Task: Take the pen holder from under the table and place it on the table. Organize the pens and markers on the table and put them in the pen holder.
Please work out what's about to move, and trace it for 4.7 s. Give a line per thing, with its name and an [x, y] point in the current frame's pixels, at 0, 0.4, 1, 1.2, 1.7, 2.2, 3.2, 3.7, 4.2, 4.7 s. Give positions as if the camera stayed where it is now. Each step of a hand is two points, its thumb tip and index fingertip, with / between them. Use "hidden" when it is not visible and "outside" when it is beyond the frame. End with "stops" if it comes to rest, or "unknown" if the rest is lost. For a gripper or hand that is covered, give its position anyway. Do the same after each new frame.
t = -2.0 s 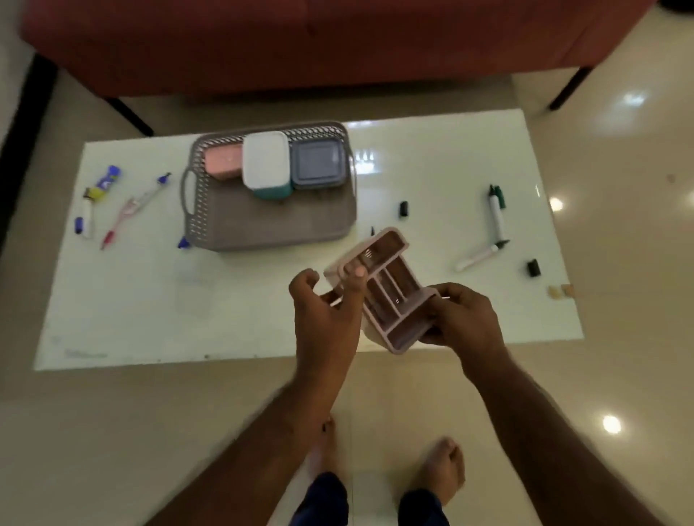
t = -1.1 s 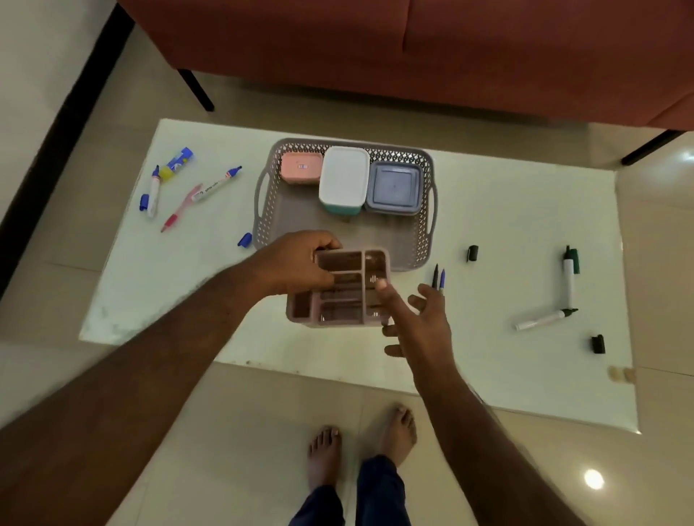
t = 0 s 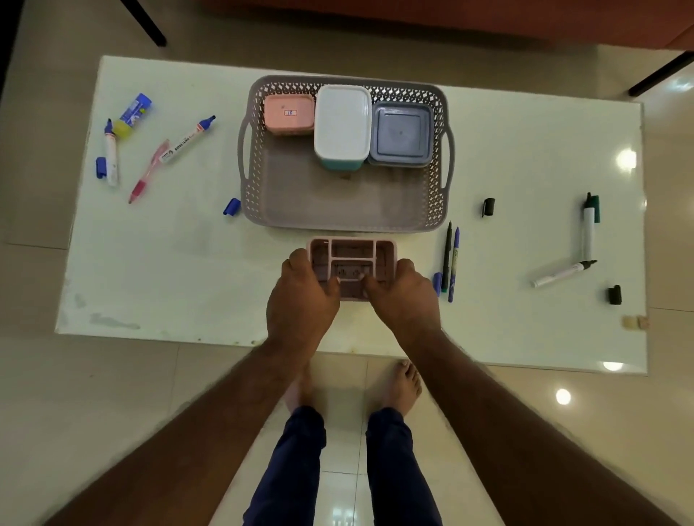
blue and yellow pen: [454, 265] [454, 265] [454, 265] [454, 265] [454, 265] [454, 265] [465, 270] [479, 272] [420, 267] [411, 276]
blue pen cap: [437, 283] [437, 283] [437, 283] [437, 283] [437, 283] [437, 283] [437, 283] [437, 283] [437, 283] [448, 274]
left hand: [336, 277]/[309, 258] [346, 280]/[313, 264] [335, 252]/[296, 233] [347, 250]/[316, 226] [421, 249]/[402, 223] [480, 325]/[472, 305] [473, 327]/[459, 312] [471, 303]/[447, 280] [417, 284]/[406, 275] [408, 293]/[399, 286]
right hand: [367, 269]/[388, 270] [402, 263]/[426, 264] [438, 259]/[445, 266] [457, 265]/[463, 273] [472, 267]/[490, 269] [456, 259]/[467, 255] [461, 270]/[473, 259] [465, 284]/[465, 285] [430, 279]/[443, 275] [431, 283]/[433, 275]

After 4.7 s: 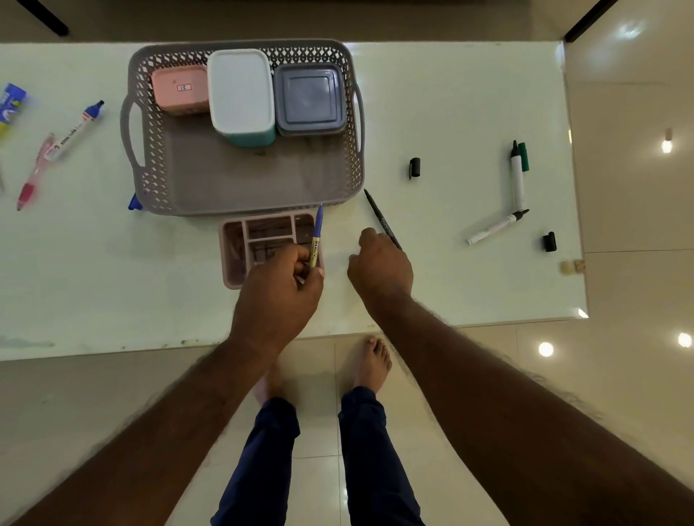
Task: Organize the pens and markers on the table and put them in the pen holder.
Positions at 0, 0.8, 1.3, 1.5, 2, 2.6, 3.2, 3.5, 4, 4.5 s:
blue and yellow pen: [314, 247] [323, 241] [331, 242] [333, 240] [337, 234] [272, 194] [250, 191] [226, 208] [253, 200] [257, 219]
blue pen cap: [378, 241] [389, 221] [371, 204] [368, 208] [355, 211] [281, 154] [255, 159] [229, 179] [254, 167] [249, 203]
left hand: [320, 266]/[312, 260] [320, 254]/[319, 250] [325, 252]/[325, 251] [324, 251]/[324, 246] [333, 239]/[330, 245] [252, 211]/[244, 204] [229, 257]/[206, 231] [237, 258]/[215, 238] stops
right hand: [361, 254]/[364, 246] [381, 226]/[387, 221] [381, 195]/[378, 198] [377, 199]/[373, 202] [356, 211]/[355, 203] [278, 172]/[280, 141] [256, 173]/[254, 145] [226, 192]/[223, 166] [251, 178]/[252, 153] [254, 207]/[242, 184]

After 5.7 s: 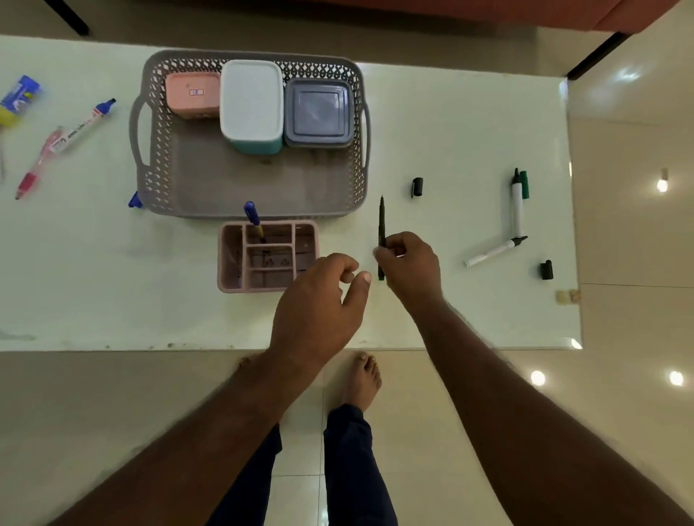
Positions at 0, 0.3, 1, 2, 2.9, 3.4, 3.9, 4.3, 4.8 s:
slim dark pen: [382, 239] [385, 247] [391, 257] [443, 260] [454, 248] [447, 250] [419, 236] [409, 227] [396, 240]
green pen cap: [525, 184] [525, 184] [525, 184] [525, 184] [536, 182] [521, 176] [470, 178] [457, 211] [453, 187]
white marker with black tip: [517, 203] [517, 203] [517, 203] [517, 203] [517, 203] [514, 182] [464, 199] [451, 235] [445, 237]
left hand: [366, 271]/[356, 262] [384, 244]/[374, 240] [392, 259]/[385, 272] [441, 266]/[432, 279] [453, 253]/[443, 267] [447, 255]/[437, 269] [417, 244]/[419, 259] [411, 232]/[409, 252] [396, 243]/[395, 254]
right hand: [380, 250]/[383, 248] [379, 262]/[384, 261] [491, 250]/[485, 249] [535, 184]/[537, 176] [540, 192]/[536, 188] [525, 189]/[528, 186] [459, 191]/[476, 185] [456, 225]/[463, 219] [451, 198]/[454, 192]

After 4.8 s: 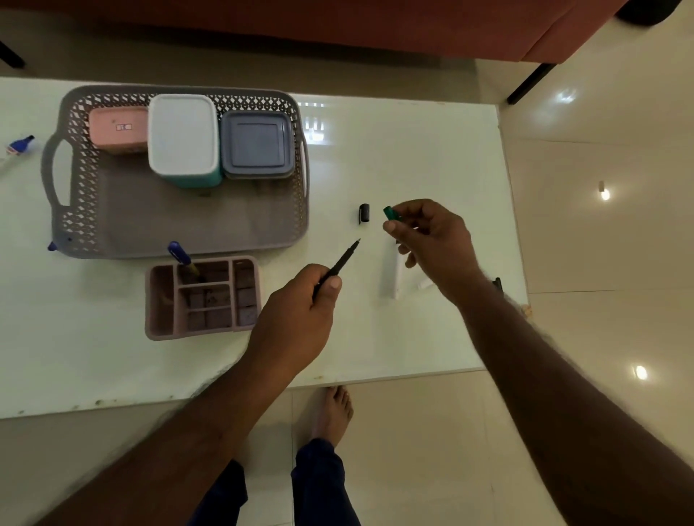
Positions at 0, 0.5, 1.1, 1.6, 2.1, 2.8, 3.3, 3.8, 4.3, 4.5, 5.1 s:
slim dark pen: [333, 272] [323, 274] [314, 290] [300, 286] [204, 228] [204, 259] [221, 270] stops
green pen cap: [391, 214] [377, 234] [344, 266] [326, 261] [220, 191] [207, 251] [227, 257] stops
white marker with black tip: [398, 266] [398, 266] [398, 266] [398, 266] [398, 266] [398, 266] [400, 263] [401, 261] [375, 260] [361, 260] [333, 253]
left hand: [334, 275]/[336, 286] [322, 278]/[324, 277] [320, 286]/[321, 287] [300, 286]/[310, 287] [157, 277]/[140, 267] [160, 285]/[136, 264] [271, 313]/[262, 298] [371, 289]/[360, 280] [376, 276]/[353, 260] [367, 276]/[356, 270] [341, 273]/[330, 270]
right hand: [391, 225]/[394, 219] [368, 239]/[364, 238] [330, 273]/[327, 273] [310, 278]/[304, 272] [200, 210]/[203, 197] [191, 264]/[192, 246] [330, 237]/[340, 236] [398, 255]/[408, 255] [370, 254]/[381, 253] [358, 255]/[368, 251] [365, 209]/[364, 199]

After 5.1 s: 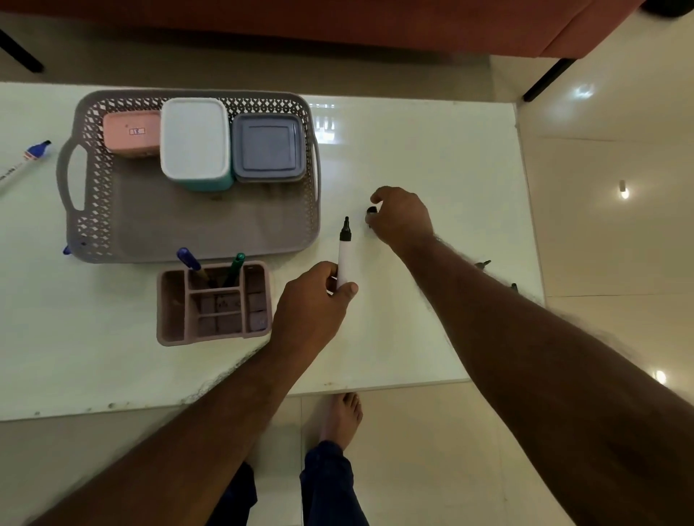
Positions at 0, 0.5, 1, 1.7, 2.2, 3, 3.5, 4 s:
white marker with black tip: [345, 259] [348, 254] [358, 267] [347, 260] [331, 250] [243, 276] [253, 273] [256, 271]
black marker cap: [371, 214] [388, 200] [375, 217] [366, 225] [351, 207] [252, 255] stops
left hand: [352, 280]/[342, 277] [356, 276]/[346, 273] [361, 287]/[350, 277] [344, 271]/[347, 282] [331, 270]/[329, 261] [220, 327]/[214, 314] [233, 336]/[227, 323] [238, 333]/[231, 321]
right hand: [377, 213]/[376, 203] [387, 203]/[394, 197] [375, 220]/[378, 209] [371, 216]/[370, 212] [342, 223]/[355, 196] [246, 268]/[252, 244] [250, 271]/[254, 243] [254, 273]/[260, 231]

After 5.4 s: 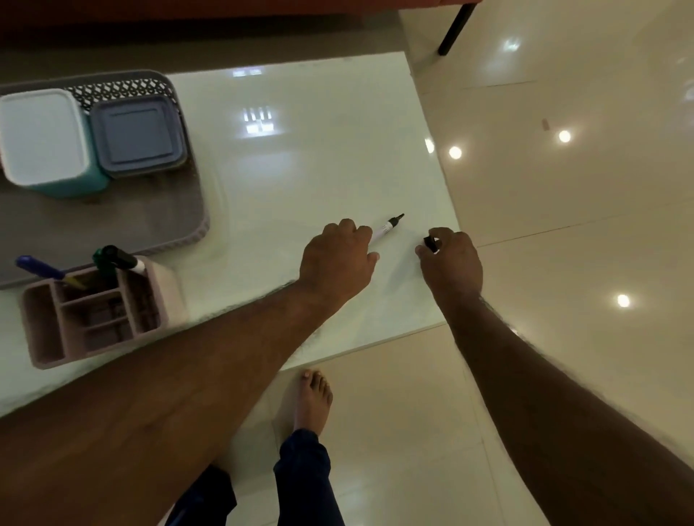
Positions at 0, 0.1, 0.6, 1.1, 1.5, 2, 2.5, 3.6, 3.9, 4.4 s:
white labelled marker with black tip: [376, 233] [378, 232] [348, 229] [235, 229] [200, 238] [175, 246] [153, 256] [139, 288] [130, 281] [113, 284]
black marker cap: [432, 244] [433, 242] [427, 217] [271, 144] [192, 168] [142, 195] [90, 194] [125, 275] [120, 263] [116, 264]
left hand: [377, 250]/[362, 233] [378, 251]/[363, 235] [337, 239]/[326, 236] [193, 248]/[184, 246] [142, 267]/[129, 262] [106, 272]/[114, 253] [104, 293]/[120, 271] [114, 336]/[101, 319] [113, 334]/[101, 316] [96, 336]/[83, 319]
right hand: [425, 246]/[432, 232] [427, 244]/[433, 232] [415, 216]/[418, 201] [279, 152]/[266, 120] [202, 173]/[180, 135] [155, 192]/[145, 161] [98, 213]/[82, 164] [126, 286]/[130, 263] [125, 289]/[137, 248] [130, 308]/[153, 280]

